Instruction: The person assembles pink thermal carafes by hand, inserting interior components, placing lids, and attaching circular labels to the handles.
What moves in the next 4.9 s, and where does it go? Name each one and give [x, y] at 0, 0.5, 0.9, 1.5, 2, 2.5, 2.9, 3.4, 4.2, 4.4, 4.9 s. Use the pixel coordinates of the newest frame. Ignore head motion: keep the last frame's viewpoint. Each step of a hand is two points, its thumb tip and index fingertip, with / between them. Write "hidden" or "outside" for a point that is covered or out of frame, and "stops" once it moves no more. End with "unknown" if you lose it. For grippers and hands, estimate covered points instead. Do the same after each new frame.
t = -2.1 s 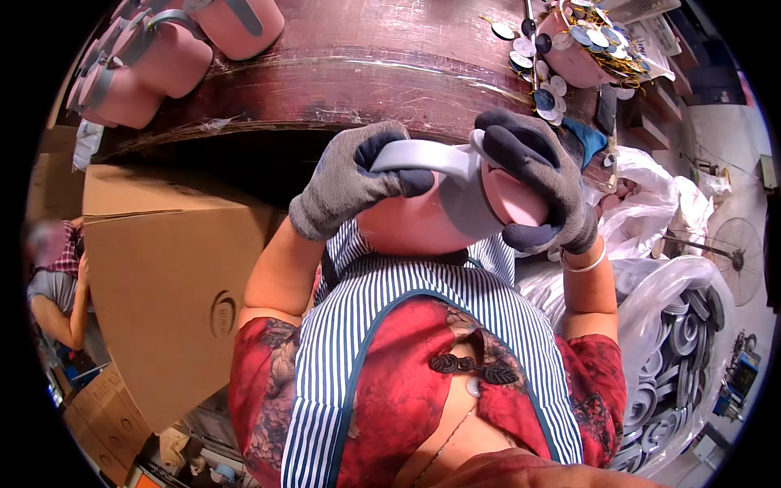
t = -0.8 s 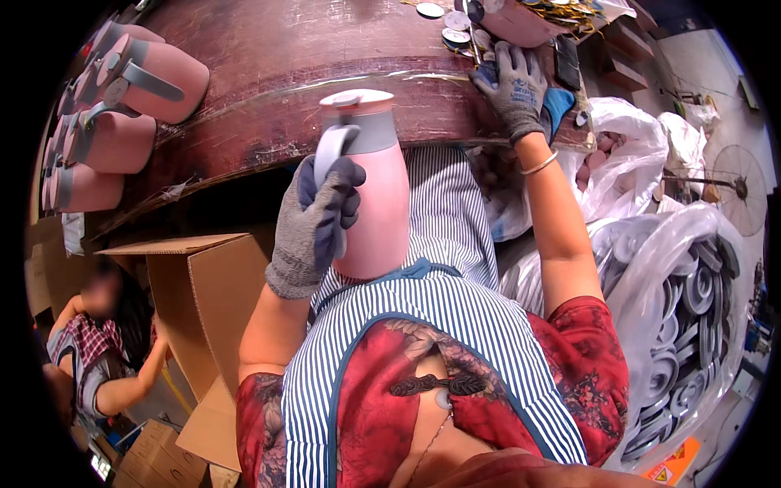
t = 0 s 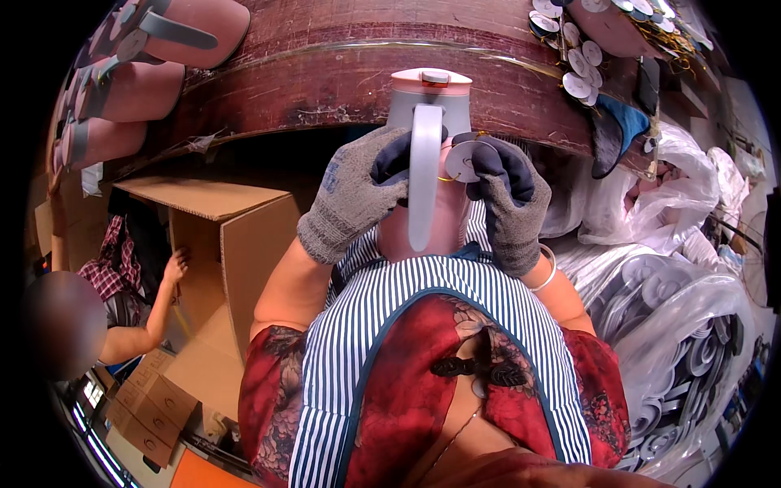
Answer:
pink carafe with grey handle: [425, 177] [426, 174] [426, 174] [426, 174] [426, 174] [385, 141] [420, 150] [444, 178] [426, 210] [426, 225] [416, 169]
pink carafe lid: [431, 79] [433, 74] [433, 74] [433, 74] [433, 74] [337, 57] [392, 62] [465, 85] hidden hidden hidden
round tag with gold string: [466, 160] [496, 123] [468, 103] [429, 82] hidden hidden hidden hidden [309, 205] [312, 213] [328, 252]
grey round base cap: hidden hidden hidden hidden hidden hidden hidden [504, 180] [537, 258] [542, 268] [541, 167]
left hand: [417, 176]/[421, 132] [345, 127]/[380, 82] [365, 102]/[381, 74] [411, 123]/[418, 25] [304, 84]/[395, 55] [336, 52]/[341, 17] [329, 90]/[341, 52] [450, 124]/[455, 93] [284, 148]/[294, 151] [265, 157]/[272, 157] [322, 205]/[257, 193]
right hand: [481, 161]/[476, 138] [507, 123]/[503, 102] [474, 108]/[474, 73] [449, 109]/[466, 59] [376, 167]/[399, 84] [674, 389]/[684, 396] [695, 332]/[715, 331] [494, 203]/[513, 166] [483, 328]/[533, 243] [498, 341]/[546, 242] [568, 156]/[527, 97]

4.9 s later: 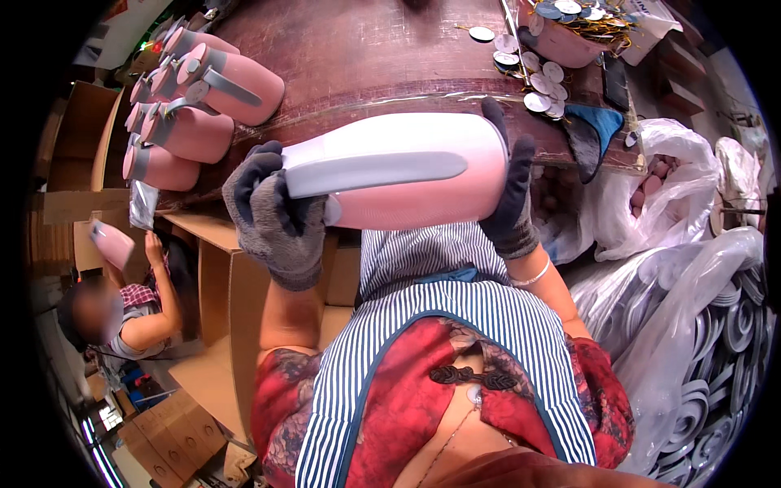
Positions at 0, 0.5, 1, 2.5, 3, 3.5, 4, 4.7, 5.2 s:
pink carafe with grey handle: [397, 171] [406, 189] [262, 127] [215, 108] stops
pink carafe with grey handle: outside outside outside [464, 69] [378, 202] [379, 248] [415, 239] [401, 217] [404, 203]
pink carafe lid: hidden hidden [201, 89] hidden [165, 99] [165, 99] hidden hidden hidden
pink carafe lid: hidden hidden hidden hidden [498, 174] [490, 168] [503, 210] [463, 183] [468, 165]
round tag with gold string: [330, 210] hidden hidden hidden [190, 104] stops
grey round base cap: [506, 165] [490, 193] hidden hidden hidden hidden hidden hidden hidden
left hand: [327, 180]/[289, 174] [301, 158]/[300, 161] [264, 100]/[262, 81] [410, 67]/[361, 8] [327, 127]/[320, 123] [349, 188]/[349, 151] [418, 173]/[427, 131] [412, 186]/[413, 150] [414, 196]/[411, 157]
right hand: [520, 146]/[484, 115] [472, 265]/[487, 143] [503, 149]/[476, 132] [651, 175]/[658, 175] [543, 152]/[530, 133] [466, 87]/[428, 86] [503, 152]/[472, 120] [471, 248]/[457, 135] [480, 191]/[452, 143]

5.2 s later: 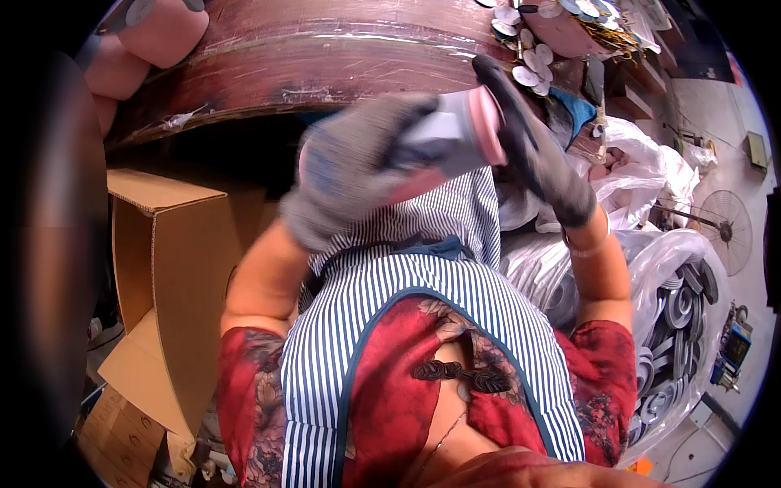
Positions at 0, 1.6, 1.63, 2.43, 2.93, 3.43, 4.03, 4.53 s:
pink carafe with grey handle: [409, 152] [397, 140] [397, 139] [396, 134] [396, 134] [407, 144] [413, 165] [319, 166]
pink carafe lid: [487, 124] [403, 57] [403, 56] [405, 52] [405, 52] [426, 56] [438, 70] hidden
round tag with gold string: hidden [450, 111] [451, 109] [438, 94] [378, 80] hidden hidden [261, 139]
grey round base cap: hidden hidden hidden hidden hidden hidden [661, 298] [465, 173]
left hand: [422, 145]/[430, 99] [380, 137]/[376, 110] [382, 136]/[377, 108] [326, 85]/[352, 45] [278, 52]/[306, 40] [376, 99]/[403, 59] [412, 103]/[434, 77] [248, 125]/[235, 124]
right hand: [490, 154]/[477, 97] [462, 109]/[459, 96] [460, 109]/[460, 95] [450, 104]/[445, 80] [370, 144]/[382, 77] [498, 125]/[522, 96] [632, 279]/[661, 284] [439, 201]/[461, 161]

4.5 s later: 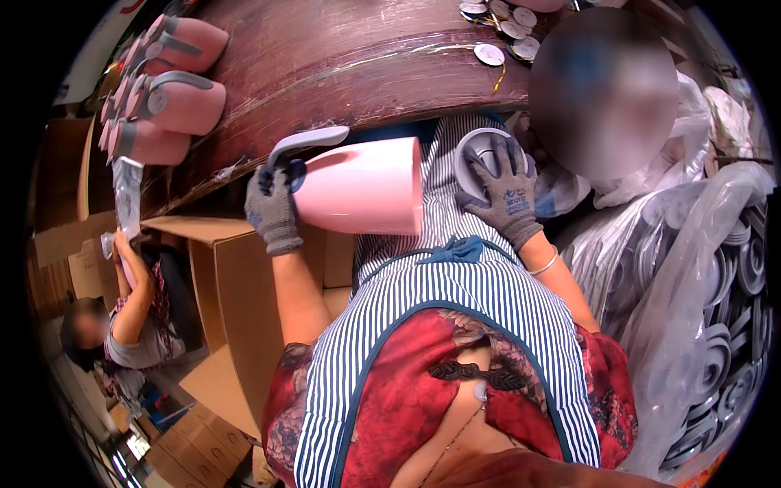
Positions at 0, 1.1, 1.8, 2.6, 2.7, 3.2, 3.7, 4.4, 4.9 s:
pink carafe with grey handle: [354, 187] [339, 137] [185, 78] [185, 72] stops
pink carafe with grey handle: outside outside outside outside outside [403, 67] [430, 157] [428, 176] [385, 198]
pink carafe lid: hidden hidden hidden hidden hidden [651, 114] [510, 120] [495, 142] [452, 174]
grey round base cap: [486, 161] [459, 145] hidden hidden hidden hidden hidden hidden hidden
left hand: [280, 166]/[271, 168] [305, 151]/[271, 121] [165, 75]/[169, 63] outside outside [328, 47]/[315, 39] [392, 150]/[382, 127] [406, 166]/[388, 144] [366, 187]/[369, 155]
right hand: [468, 194]/[477, 149] [472, 123]/[419, 136] [476, 102]/[445, 112] [633, 141]/[640, 142] [624, 147]/[638, 149] [642, 132]/[646, 114] [504, 182]/[496, 60] [490, 207]/[483, 102] [488, 247]/[434, 164]

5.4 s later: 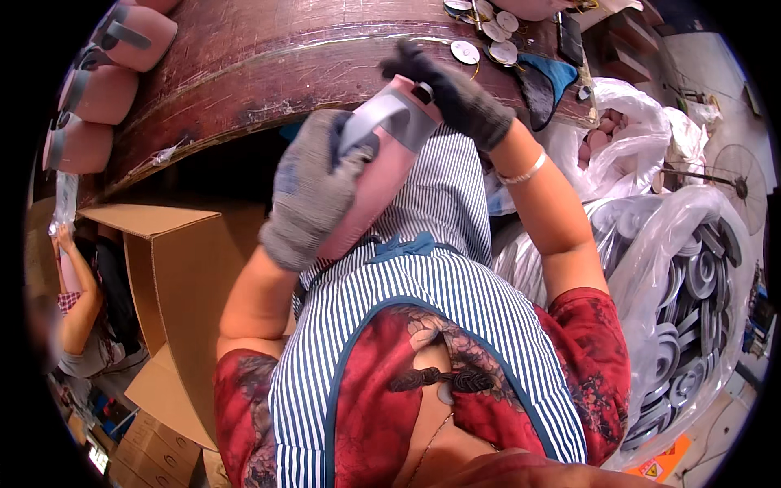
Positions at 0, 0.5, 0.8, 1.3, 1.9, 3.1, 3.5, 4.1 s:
pink carafe with grey handle: [372, 165] [363, 137] [357, 138] [360, 143] [362, 135] [376, 116] [375, 136] [351, 176]
pink carafe lid: [417, 95] [360, 52] [355, 57] [368, 58] [364, 53] [373, 29] [368, 43] hidden
round tag with gold string: [465, 52] [438, 77] [417, 97] [397, 97] [394, 90] [340, 86] [307, 104] [275, 124]
grey round base cap: hidden hidden hidden hidden hidden [648, 371] [530, 150] [464, 161]
left hand: [370, 144]/[347, 124] [338, 145]/[345, 118] [335, 149]/[338, 127] [365, 138]/[353, 110] [272, 78]/[297, 76] [311, 71]/[343, 39] [348, 71]/[363, 48] [254, 131]/[253, 131]
right hand: [418, 79]/[393, 54] [465, 85]/[463, 76] [435, 97]/[431, 88] [393, 124]/[412, 100] [415, 97]/[411, 79] [651, 378]/[676, 356] [533, 184]/[558, 150] [470, 173]/[476, 125]

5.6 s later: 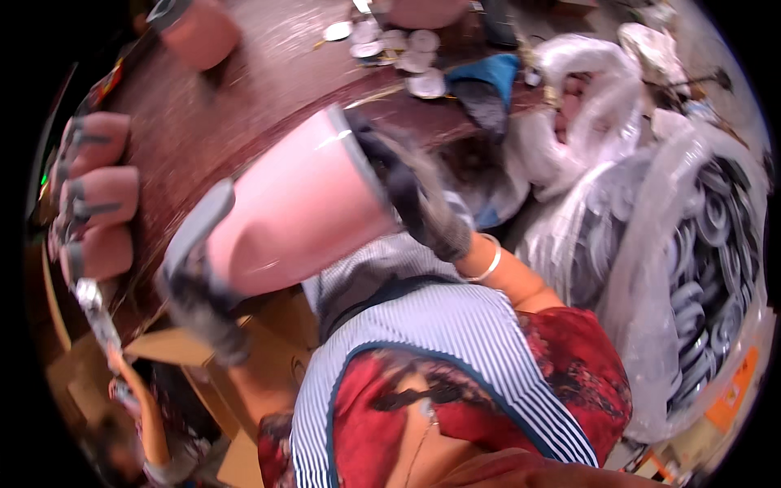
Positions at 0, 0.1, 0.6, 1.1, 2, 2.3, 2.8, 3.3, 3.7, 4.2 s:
pink carafe with grey handle: [293, 207] [304, 195] [306, 227] [332, 222] [204, 256] [123, 249] [110, 250] stops
pink carafe with grey handle: [198, 30] [198, 30] [198, 30] [198, 30] [198, 30] [198, 30] [198, 30] [250, 29] [329, 267] [359, 301]
pink carafe lid: hidden hidden hidden hidden hidden hidden hidden [505, 188] [416, 238] [412, 279]
round tag with gold string: hidden hidden [236, 213] [225, 204] [150, 241] hidden hidden hidden hidden hidden
grey round base cap: [370, 165] [380, 146] [382, 210] [438, 196] hidden hidden hidden hidden hidden hidden
left hand: [182, 274]/[177, 245] [183, 248]/[192, 226] [187, 220]/[221, 209] [186, 260]/[206, 229] [154, 270]/[135, 246] [94, 237]/[88, 224] [137, 74]/[131, 55] [197, 53]/[192, 51] [295, 206]/[282, 191] [338, 248]/[325, 225]
right hand: [387, 175]/[356, 127] [403, 170]/[367, 109] [412, 309]/[354, 207] [446, 236]/[393, 152] [477, 176]/[455, 175] [466, 166]/[464, 165] [459, 164]/[462, 160] [531, 181]/[527, 169] [443, 187]/[385, 157] [424, 322]/[374, 283]

